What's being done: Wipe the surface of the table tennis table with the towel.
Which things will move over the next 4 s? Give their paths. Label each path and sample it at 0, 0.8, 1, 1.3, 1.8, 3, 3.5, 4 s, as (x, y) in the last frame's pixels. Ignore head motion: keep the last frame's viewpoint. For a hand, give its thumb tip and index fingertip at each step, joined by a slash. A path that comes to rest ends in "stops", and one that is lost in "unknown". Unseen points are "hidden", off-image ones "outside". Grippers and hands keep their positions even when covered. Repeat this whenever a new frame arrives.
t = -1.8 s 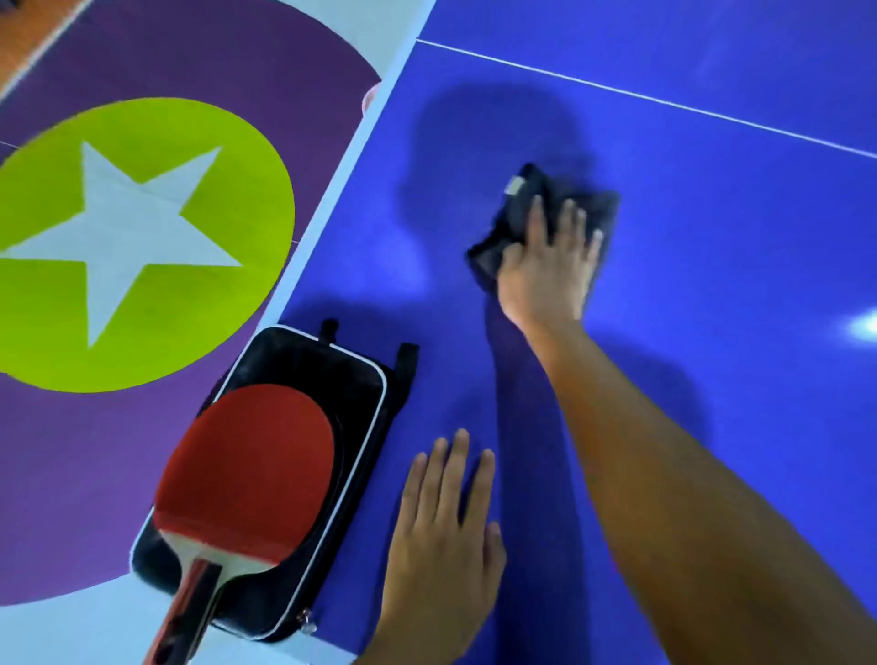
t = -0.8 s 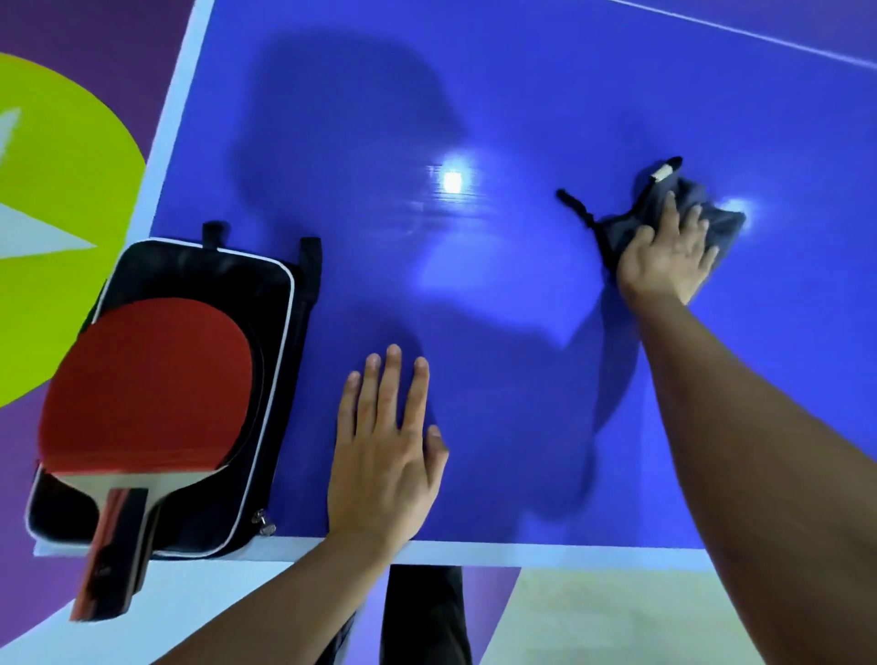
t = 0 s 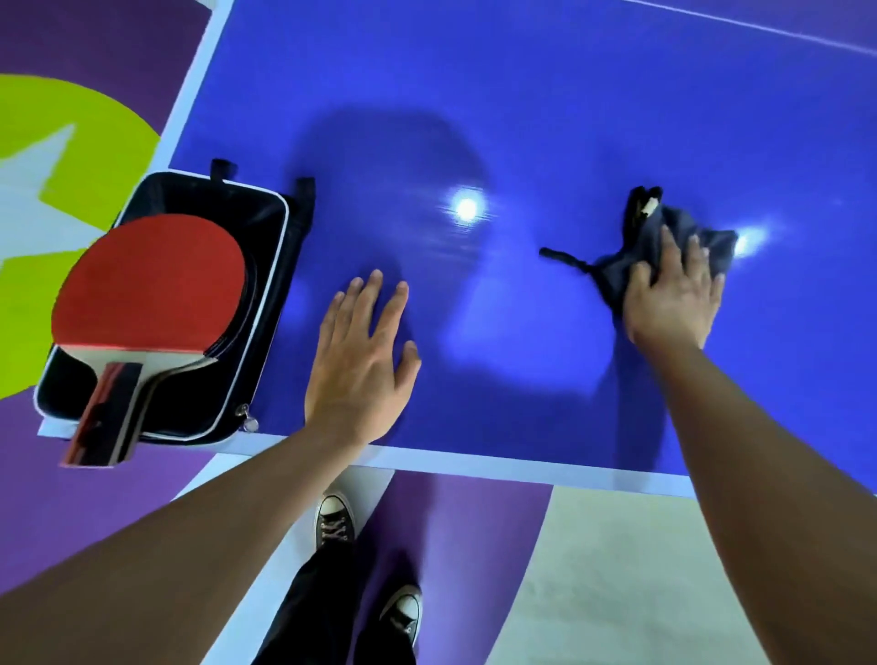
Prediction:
dark gray towel: (660, 250) (443, 303) (600, 317) (475, 289) (426, 368) (432, 202) (289, 43) outside
left hand: (404, 340)/(393, 288) (316, 498)/(306, 424) (316, 502)/(306, 427) (293, 512)/(290, 436) (253, 531)/(261, 452) (204, 257)/(212, 215) (201, 137)/(218, 133) (202, 148)/(222, 129)
right hand: (642, 269)/(668, 235) (431, 336)/(441, 285) (583, 340)/(611, 300) (448, 305)/(481, 263) (406, 401)/(426, 347) (406, 219)/(425, 175) (284, 59)/(275, 24) outside

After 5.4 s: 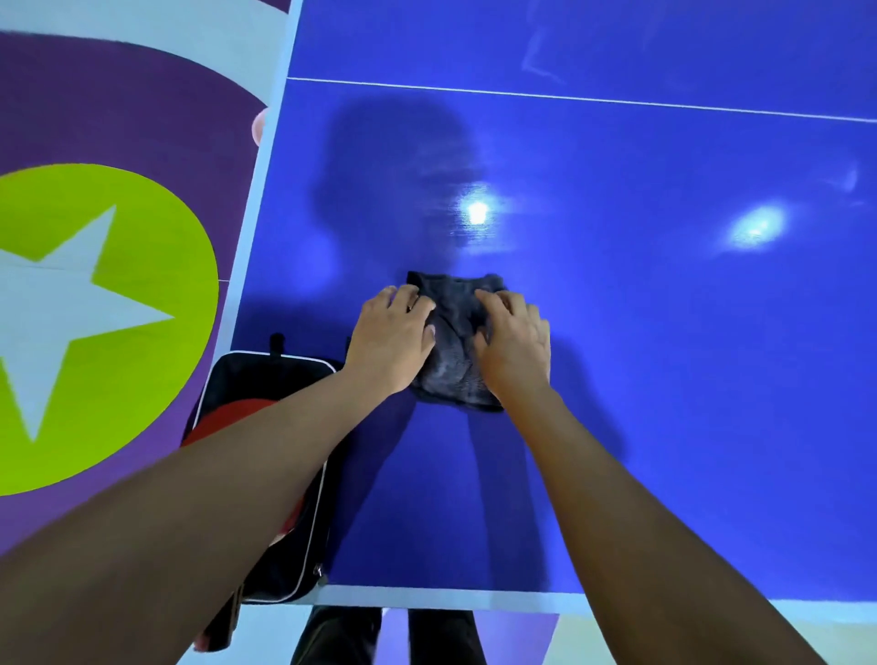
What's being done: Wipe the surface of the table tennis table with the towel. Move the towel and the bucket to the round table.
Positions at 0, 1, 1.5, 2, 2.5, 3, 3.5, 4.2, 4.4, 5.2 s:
dark gray towel: (456, 340) (455, 351) (193, 398) outside outside outside (134, 8) (284, 100) (294, 110) (264, 57)
pink bucket with gray handle: (259, 128) (259, 128) (259, 128) (259, 128) (259, 128) (259, 128) (259, 128) (259, 128) (259, 128) (224, 64)
left hand: (427, 328)/(423, 308) (428, 333)/(432, 312) (129, 374)/(119, 338) outside outside outside outside/(56, 13) (245, 148)/(250, 152) (259, 151)/(264, 153) (222, 63)/(224, 61)
right hand: (482, 333)/(482, 296) (477, 332)/(500, 271) (226, 457)/(265, 311) outside outside (8, 28)/(31, 11) (142, 10)/(163, 6) (286, 104)/(294, 99) (297, 115)/(303, 106) (266, 61)/(277, 56)

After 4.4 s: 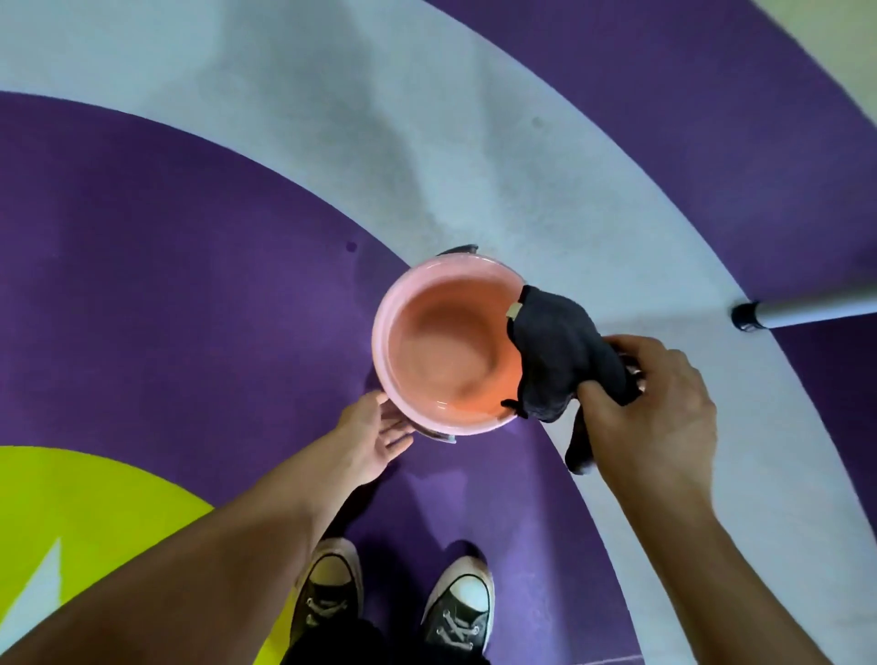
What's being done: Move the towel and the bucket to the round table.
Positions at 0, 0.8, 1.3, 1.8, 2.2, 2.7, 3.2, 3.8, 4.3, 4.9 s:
dark gray towel: (563, 359) (613, 318) hidden hidden hidden hidden hidden hidden hidden hidden
pink bucket with gray handle: (456, 344) (366, 349) hidden hidden hidden hidden hidden hidden hidden hidden
left hand: (394, 400)/(408, 403) (348, 339)/(357, 330) unknown
right hand: (595, 388)/(601, 346) (677, 380)/(689, 306) unknown

